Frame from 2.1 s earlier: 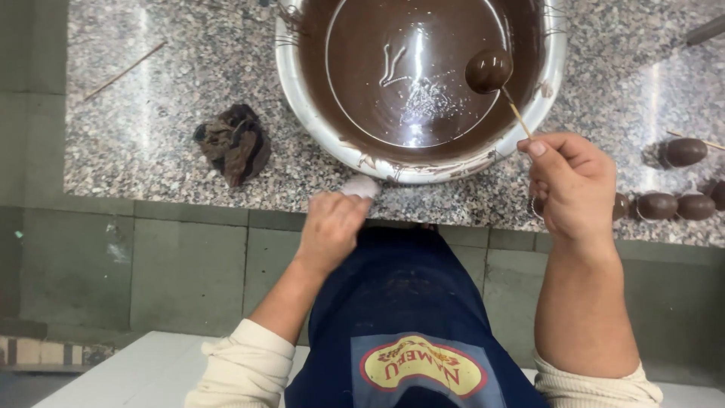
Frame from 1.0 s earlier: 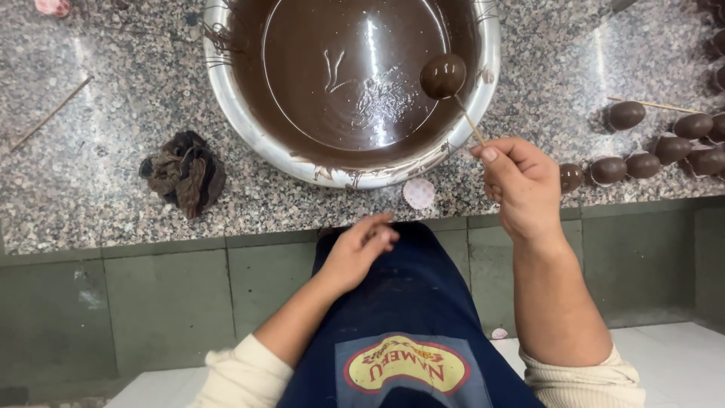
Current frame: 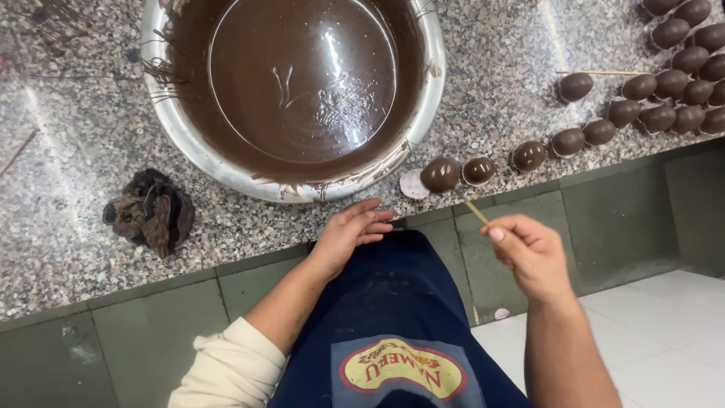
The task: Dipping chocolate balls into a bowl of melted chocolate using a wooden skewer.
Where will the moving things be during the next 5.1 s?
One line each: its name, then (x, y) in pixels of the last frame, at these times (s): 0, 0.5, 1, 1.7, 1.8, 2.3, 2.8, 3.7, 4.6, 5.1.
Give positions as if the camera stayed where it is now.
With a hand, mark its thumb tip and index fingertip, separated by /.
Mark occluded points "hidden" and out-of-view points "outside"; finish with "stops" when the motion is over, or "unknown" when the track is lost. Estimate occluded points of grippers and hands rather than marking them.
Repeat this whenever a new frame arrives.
wooden skewer: (477, 213) (445, 214) (440, 213) (440, 214) (441, 217) (440, 222) (440, 226) (445, 234) hidden hidden
chocolate ball: (439, 175) (417, 182) (416, 184) (416, 180) (416, 180) (412, 179) (411, 179) (418, 182) stops
left hand: (370, 212)/(379, 200) (371, 212)/(380, 201) (369, 211)/(378, 200) (388, 202)/(390, 186) (393, 201)/(392, 184) (395, 200)/(397, 182) (392, 199)/(396, 183) (392, 201)/(395, 185) (381, 242)/(389, 242) (348, 235)/(356, 217)
right hand: (497, 231)/(489, 230) (458, 230)/(452, 230) (453, 231)/(449, 231) (452, 235)/(445, 233) (456, 241)/(448, 243) (458, 253)/(455, 256) (454, 259)/(459, 260) (461, 271)/(466, 272) unknown

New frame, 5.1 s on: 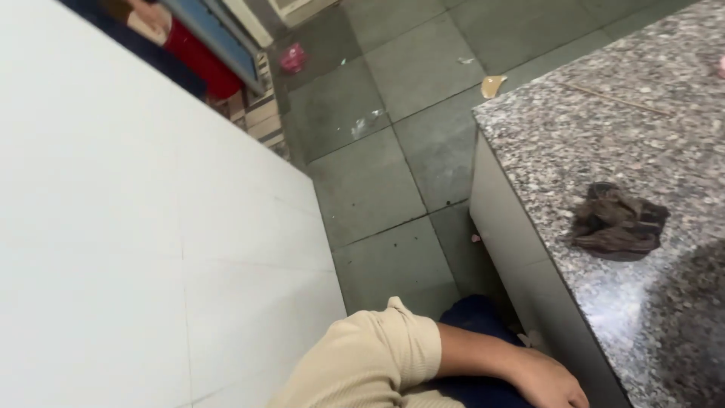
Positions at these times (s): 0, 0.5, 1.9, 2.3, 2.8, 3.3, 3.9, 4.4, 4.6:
left hand: outside (542, 311)/(541, 297) (555, 314)/(565, 282) (564, 324)/(570, 285) (566, 321)/(568, 284) (578, 324)/(581, 287) (585, 321)/(593, 287) (597, 320)/(603, 290) (595, 318)/(599, 288)

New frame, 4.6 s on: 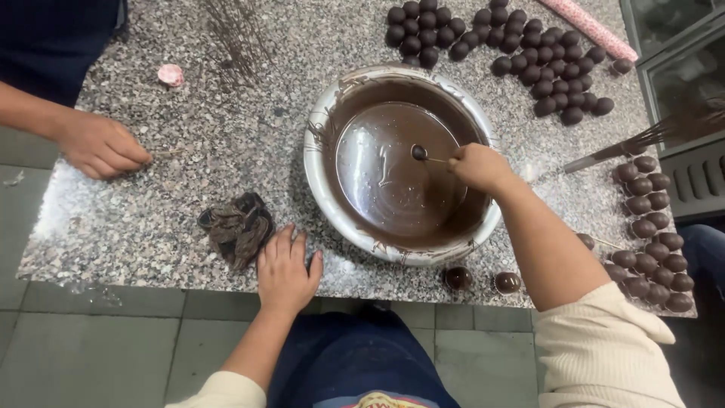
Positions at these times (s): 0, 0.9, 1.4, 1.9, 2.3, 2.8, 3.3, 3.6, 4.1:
wooden skewer: (439, 161) (433, 189) (448, 191) (487, 179) (481, 185) (483, 178) (502, 175) (488, 189) (487, 195)
chocolate ball: (419, 152) (414, 175) (406, 171) (457, 132) (455, 136) (469, 125) (497, 118) (464, 140) (463, 155)
right hand: (453, 166)/(457, 163) (453, 201)/(452, 202) (466, 208)/(467, 204) (503, 206)/(499, 203) (493, 207)/(483, 212) (490, 205)/(481, 216) (513, 208)/(498, 213) (504, 214)/(496, 216) (502, 220)/(498, 219)

